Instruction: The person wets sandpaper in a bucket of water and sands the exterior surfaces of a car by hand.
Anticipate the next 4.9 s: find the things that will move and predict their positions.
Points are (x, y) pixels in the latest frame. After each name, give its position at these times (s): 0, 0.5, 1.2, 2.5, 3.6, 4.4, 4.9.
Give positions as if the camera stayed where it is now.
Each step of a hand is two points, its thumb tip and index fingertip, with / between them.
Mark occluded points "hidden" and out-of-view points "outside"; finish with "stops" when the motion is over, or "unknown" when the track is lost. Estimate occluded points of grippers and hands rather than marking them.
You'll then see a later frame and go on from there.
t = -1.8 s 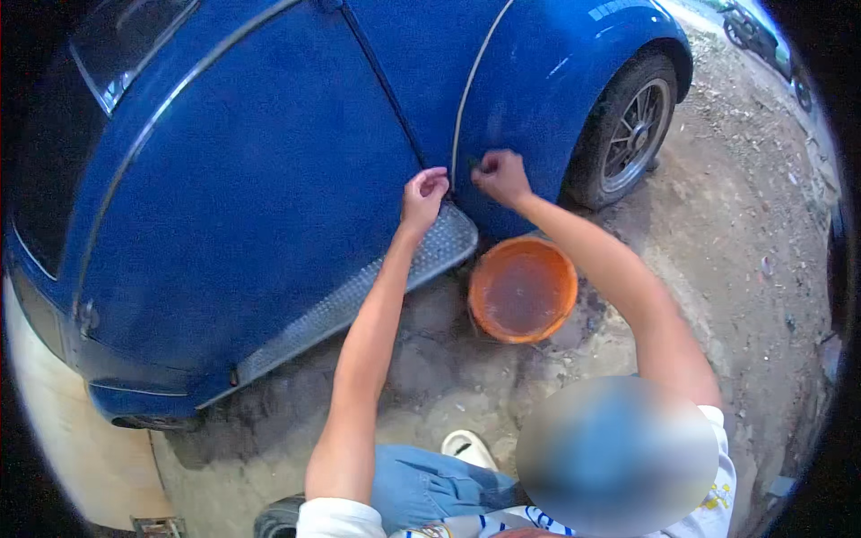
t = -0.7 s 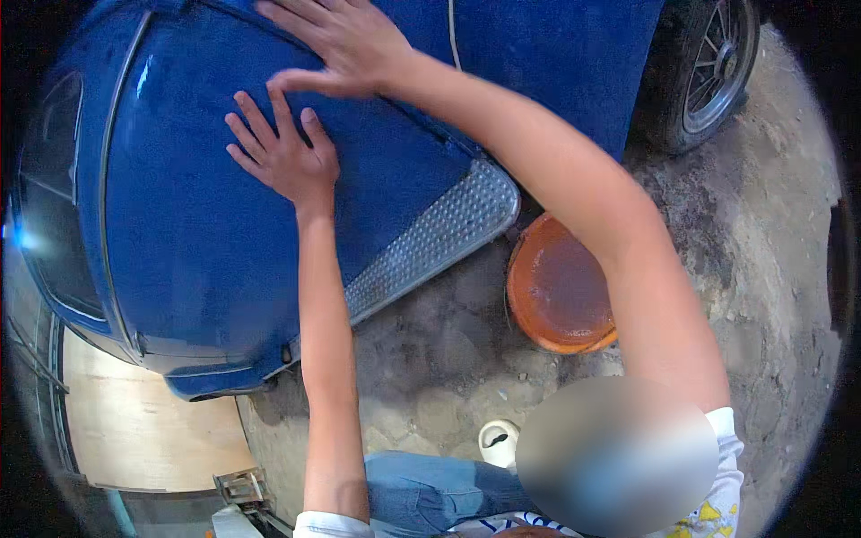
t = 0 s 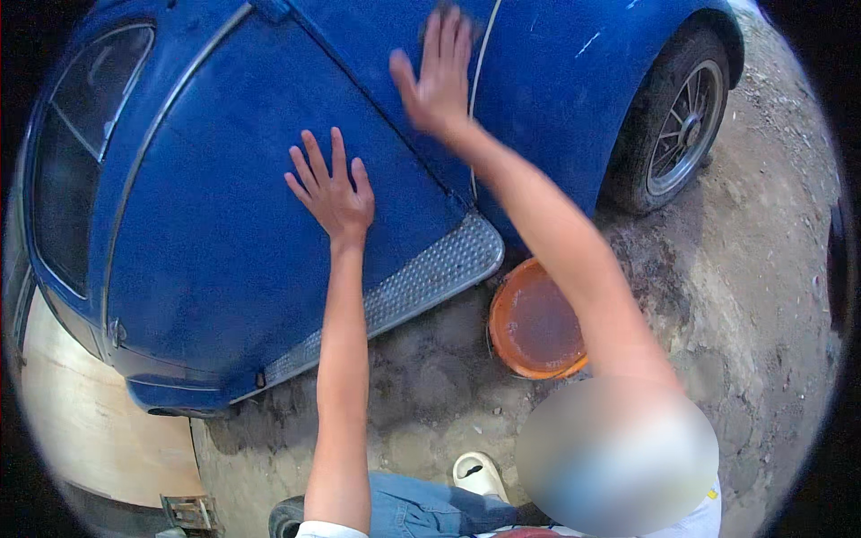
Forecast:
dark grey sandpaper sheet: (448, 27) (480, 20) (523, 13) hidden hidden hidden (560, 219)
left hand: (357, 161)/(336, 131) (377, 187)/(358, 155) (439, 189)/(447, 167) (539, 131)/(518, 95) (532, 139)/(511, 103) (554, 305)/(558, 299) (526, 260)/(528, 255)
right hand: (391, 68)/(440, 22) outside (497, 82)/(506, 23) outside (585, 160)/(608, 128) (571, 319)/(563, 291) (553, 225)/(560, 212)

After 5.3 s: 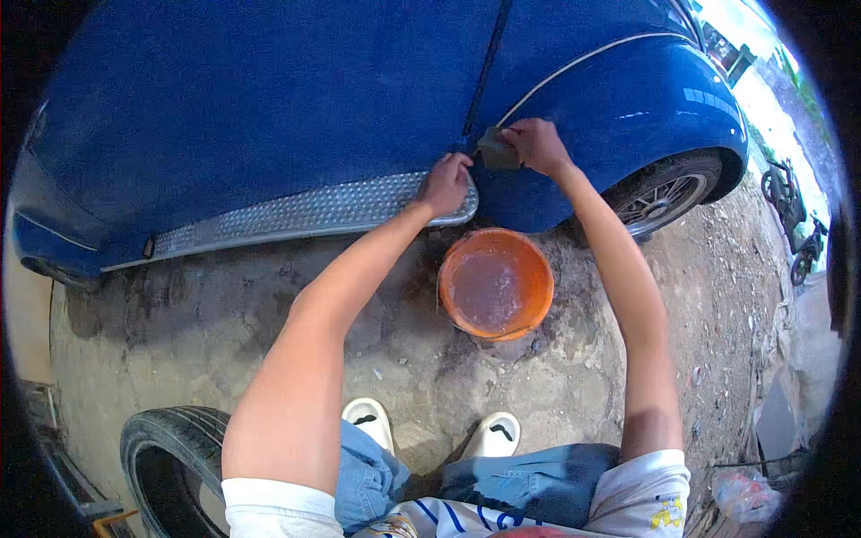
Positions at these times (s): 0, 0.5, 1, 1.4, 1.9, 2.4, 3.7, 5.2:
dark grey sandpaper sheet: (498, 149) (490, 149) (475, 160) (503, 159) (481, 163) (475, 167) (515, 163) (637, 121)
left hand: (460, 177)/(469, 164) (504, 176)/(494, 142) (514, 175)/(484, 144) (531, 163)/(496, 139) (531, 184)/(496, 141) (513, 190)/(488, 148) (449, 228)/(463, 200) (494, 176)/(501, 149)
right hand: (505, 132)/(510, 138) (505, 125)/(511, 114) (606, 114)/(610, 109) (595, 117)/(601, 103) (592, 118)/(599, 104) (591, 116)/(596, 104) (518, 200)/(501, 171) (604, 135)/(622, 107)

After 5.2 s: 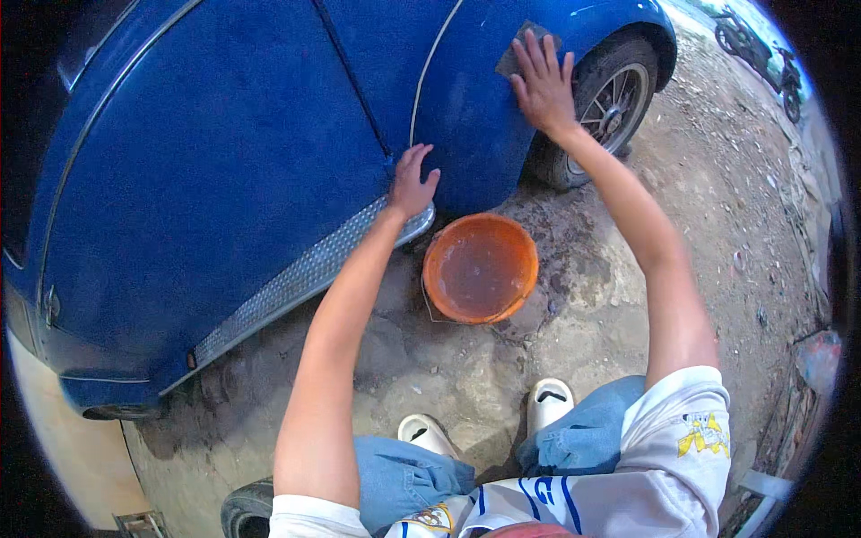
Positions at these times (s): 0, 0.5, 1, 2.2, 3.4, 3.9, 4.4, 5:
dark grey sandpaper sheet: (527, 54) (513, 121) (516, 151) hidden (491, 140) (439, 181) hidden hidden
left hand: (436, 175)/(429, 148) (427, 194)/(416, 154) (434, 205)/(434, 162) (420, 203)/(416, 170) (417, 223)/(423, 209) (398, 232)/(402, 219) (453, 278)/(459, 272) (467, 266)/(465, 260)
right hand: (507, 85)/(505, 50) (516, 145)/(501, 121) (495, 152)/(533, 141) (521, 156)/(518, 178) (473, 194)/(474, 143) (460, 195)/(444, 190) (484, 269)/(472, 270) (492, 255)/(480, 257)

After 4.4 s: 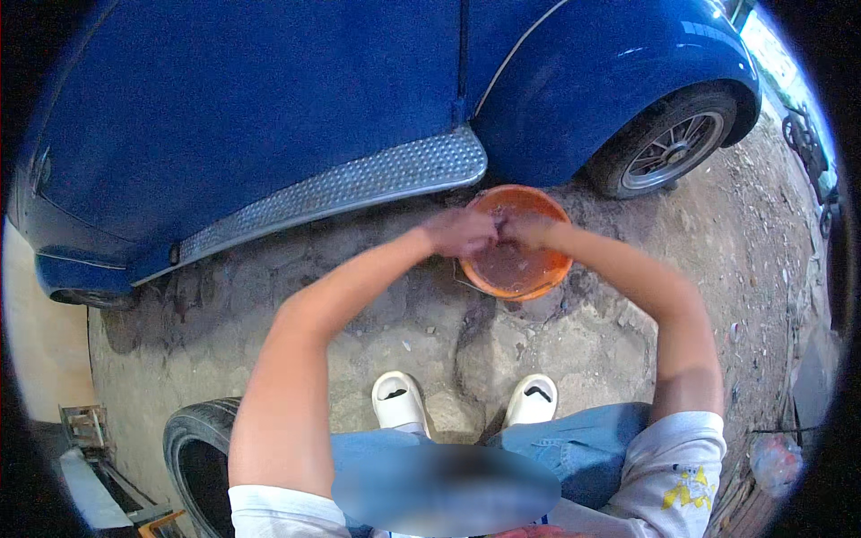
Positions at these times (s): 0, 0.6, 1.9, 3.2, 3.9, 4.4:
left hand: (482, 242)/(490, 238) (494, 235)/(493, 228) (349, 47)/(351, 10) (302, 27)/outside (293, 74)/(284, 40) (246, 76)/(223, 47)
right hand: (511, 244)/(499, 241) (522, 233)/(509, 231) outside (371, 42)/outside (382, 119)/(365, 84) (285, 32)/outside

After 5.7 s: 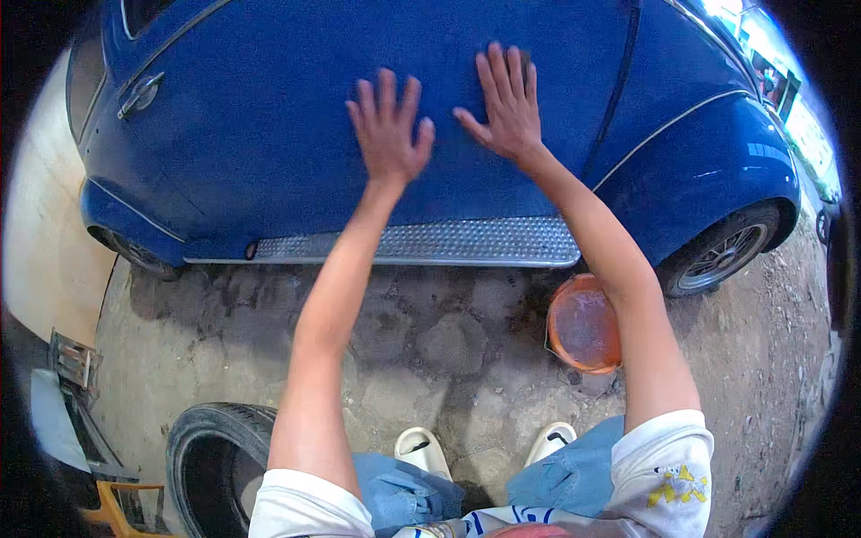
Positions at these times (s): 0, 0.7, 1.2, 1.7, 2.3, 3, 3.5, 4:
dark grey sandpaper sheet: (506, 65) hidden hidden hidden (533, 17) (475, 32) (475, 34) (455, 43)
left hand: (426, 124)/(415, 83) (406, 122)/(379, 86) (412, 122)/(399, 87) (410, 110)/(393, 75) (404, 107)/(390, 72) (503, 84)/(499, 36) (510, 94)/(510, 41) (431, 92)/(399, 44)
right hand: (461, 101)/(492, 46) (450, 139)/(465, 79) (486, 22)/outside outside (468, 46)/outside (549, 86)/(566, 49) (545, 87)/(562, 50) (544, 90)/(561, 54)

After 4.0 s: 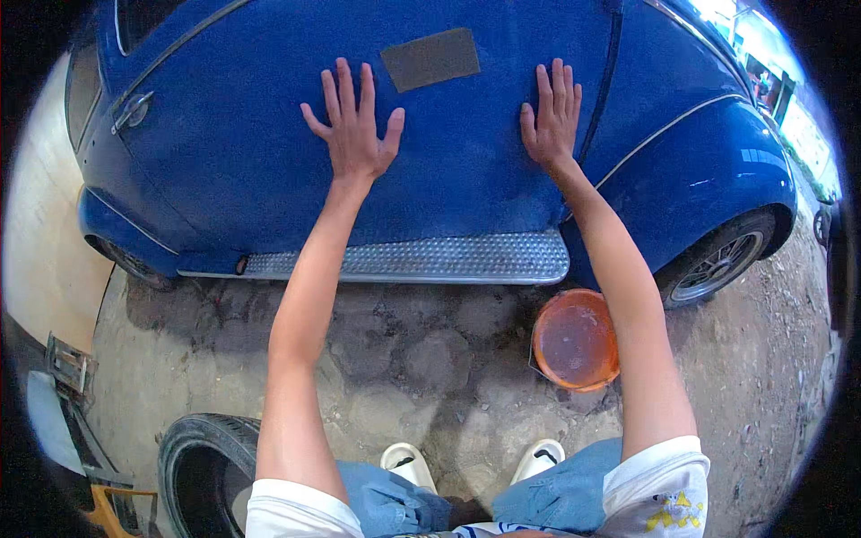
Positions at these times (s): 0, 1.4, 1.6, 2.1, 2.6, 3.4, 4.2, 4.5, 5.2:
dark grey sandpaper sheet: (430, 59) (425, 126) (368, 43) (387, 47) (426, 145) (450, 181) (422, 115) (368, 139) (326, 134)
left hand: (408, 110)/(375, 62) (479, 170)/(472, 118) (441, 66)/(406, 18) (455, 77)/(423, 23) (471, 183)/(453, 131) (476, 214)/(480, 168) (458, 157)/(450, 109) (426, 149)/(376, 113) (381, 135)/(324, 102)
right hand: (525, 104)/(541, 66) (524, 124)/(535, 87) (524, 124)/(534, 88) unknown

